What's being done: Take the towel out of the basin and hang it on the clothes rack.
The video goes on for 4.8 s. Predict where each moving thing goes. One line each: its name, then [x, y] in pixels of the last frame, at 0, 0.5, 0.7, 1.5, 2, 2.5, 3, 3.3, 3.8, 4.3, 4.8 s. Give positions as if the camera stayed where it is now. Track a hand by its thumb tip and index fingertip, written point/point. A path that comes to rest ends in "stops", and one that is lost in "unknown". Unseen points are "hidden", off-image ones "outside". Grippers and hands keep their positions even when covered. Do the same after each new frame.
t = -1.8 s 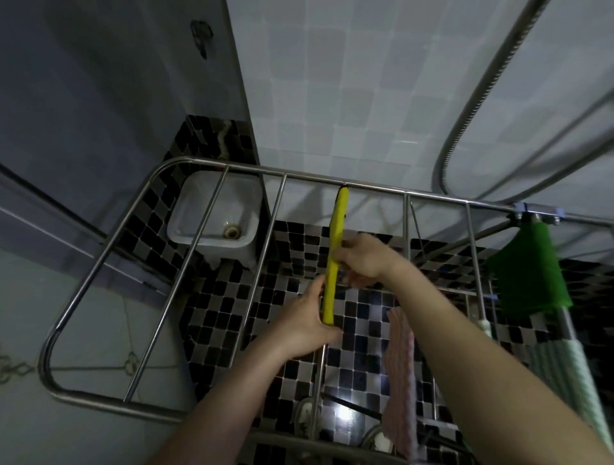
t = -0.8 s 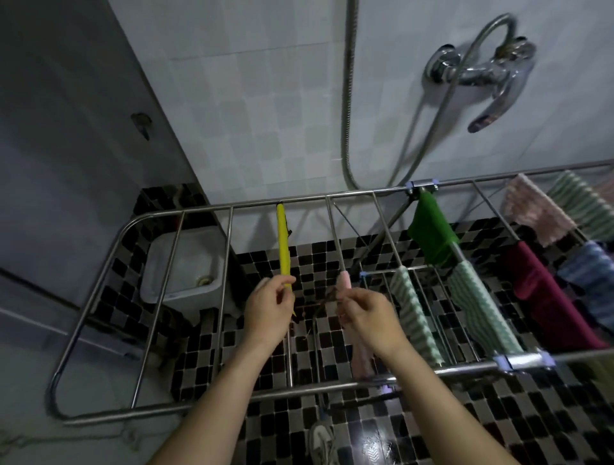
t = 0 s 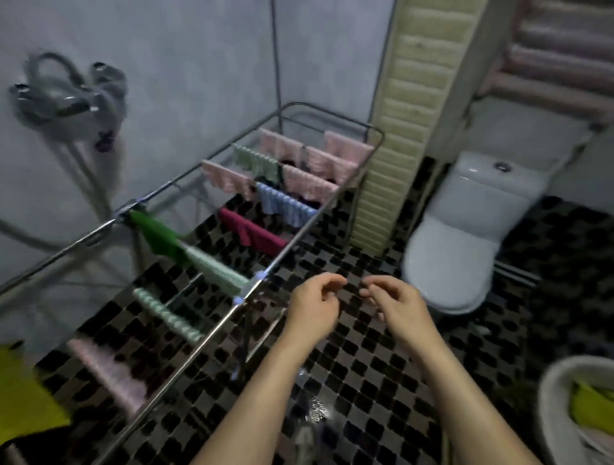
green and white zigzag towel: hidden hidden outside outside outside outside outside [517, 257] [364, 227] [306, 207] [250, 187]
green and white zigzag towel: hidden hidden hidden outside outside outside outside [568, 298] [430, 260] [359, 202] [303, 190]
left hand: [331, 293]/[348, 280] [456, 297]/[478, 304] [521, 333]/[549, 345] outside outside outside outside [511, 240]/[505, 237] [361, 196]/[370, 191] [284, 214]/[281, 189] [214, 193]/[208, 184]
right hand: [368, 283]/[357, 278] outside/[595, 366] outside outside outside outside outside [554, 244]/[575, 250] [386, 229]/[386, 230] [328, 155]/[330, 180] [273, 148]/[270, 164]

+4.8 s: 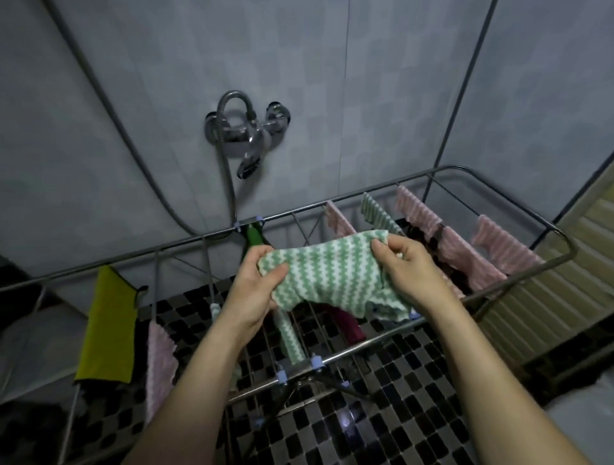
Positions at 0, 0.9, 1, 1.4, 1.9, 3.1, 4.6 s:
green and white zigzag towel: [328, 273] [171, 254] [182, 268] [194, 262] [187, 262] [189, 257] [90, 228]
green and white zigzag towel: [389, 305] [248, 267] [245, 270] [242, 265] [223, 278] [226, 284] [115, 270]
left hand: [288, 264]/[285, 254] [161, 279]/[159, 236] [172, 282]/[171, 243] [193, 278]/[182, 246] [192, 272]/[189, 245] [205, 260]/[203, 246] [97, 251]/[105, 238]
right hand: [373, 240]/[362, 256] [230, 224]/[226, 236] [227, 235]/[227, 247] [235, 230]/[239, 236] [201, 256]/[212, 264] [205, 265]/[214, 272] [162, 257]/[162, 260]

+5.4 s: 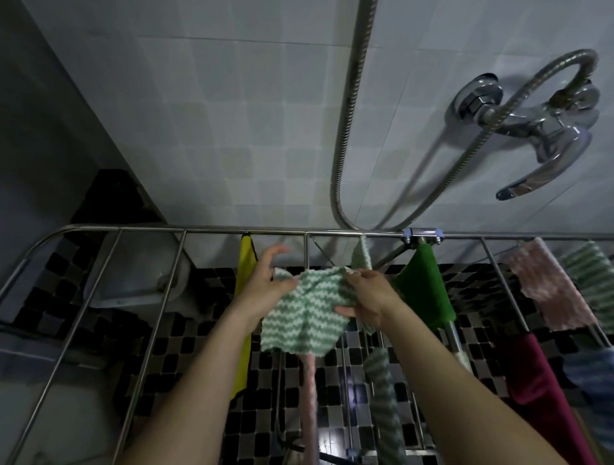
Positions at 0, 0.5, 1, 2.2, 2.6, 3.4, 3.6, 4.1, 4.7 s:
green and white zigzag towel: [307, 312] [312, 276] [308, 277] [304, 286] [304, 286] hidden hidden hidden hidden
left hand: [298, 276]/[296, 251] [293, 285]/[282, 237] [313, 283]/[308, 251] [410, 333]/[448, 345] outside unknown
right hand: [343, 272]/[337, 278] [347, 241]/[342, 255] [312, 264]/[304, 262] [503, 362]/[493, 352] outside unknown

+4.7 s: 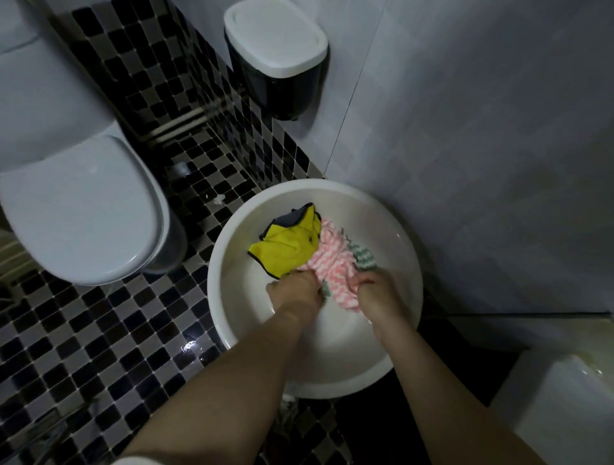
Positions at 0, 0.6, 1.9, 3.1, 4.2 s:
pink and white zigzag towel: [334, 264] [324, 246] outside hidden hidden
pink and white zigzag towel: hidden [347, 323] [236, 461] hidden hidden
green and white zigzag towel: [359, 255] [308, 293] [222, 353] hidden hidden
left hand: [321, 290]/[308, 281] [326, 251]/[323, 246] [88, 289]/[149, 304] unknown
right hand: [352, 285]/[344, 287] [340, 276]/[335, 279] [116, 394]/[126, 302] unknown

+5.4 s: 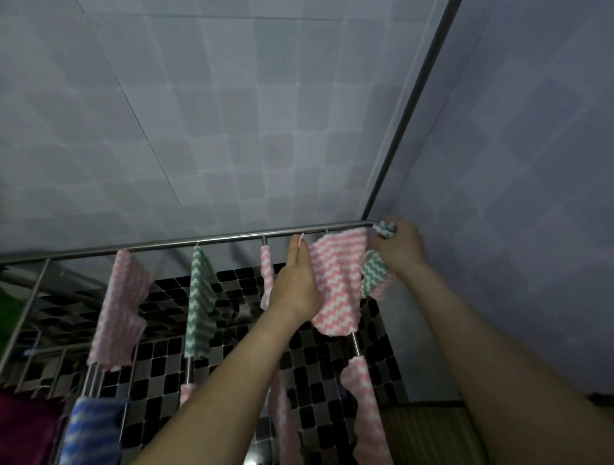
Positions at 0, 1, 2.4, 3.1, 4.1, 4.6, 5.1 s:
pink and white zigzag towel: [383, 286] [381, 322] [191, 336] outside outside [41, 327] [88, 315]
green and white zigzag towel: [374, 267] [365, 310] [126, 293] outside outside outside outside
left hand: [309, 289]/[299, 236] [346, 297]/[338, 263] [94, 298]/[135, 295] outside outside outside outside
right hand: [376, 238]/[375, 231] [341, 281]/[353, 288] [146, 363]/[137, 326] outside outside [59, 265]/[65, 267] [78, 277]/[114, 279]

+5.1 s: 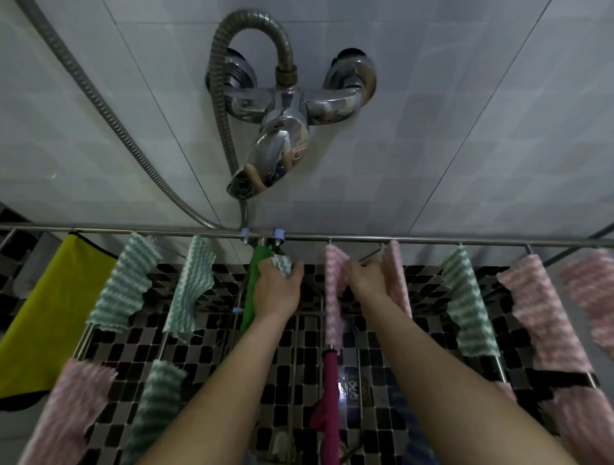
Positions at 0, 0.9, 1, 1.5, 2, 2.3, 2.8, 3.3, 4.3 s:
green and white zigzag towel: [281, 265] [314, 287] [316, 293] [309, 319] [255, 363] outside outside outside outside
left hand: [300, 259]/[283, 266] [330, 297]/[320, 285] [330, 306]/[323, 291] [294, 281]/[315, 286] [251, 402]/[245, 384] outside/[83, 431] outside outside outside
right hand: [350, 259]/[361, 264] [333, 263]/[333, 270] [330, 277]/[326, 281] [310, 310]/[294, 300] [259, 319]/[270, 339] outside/[58, 460] outside outside outside

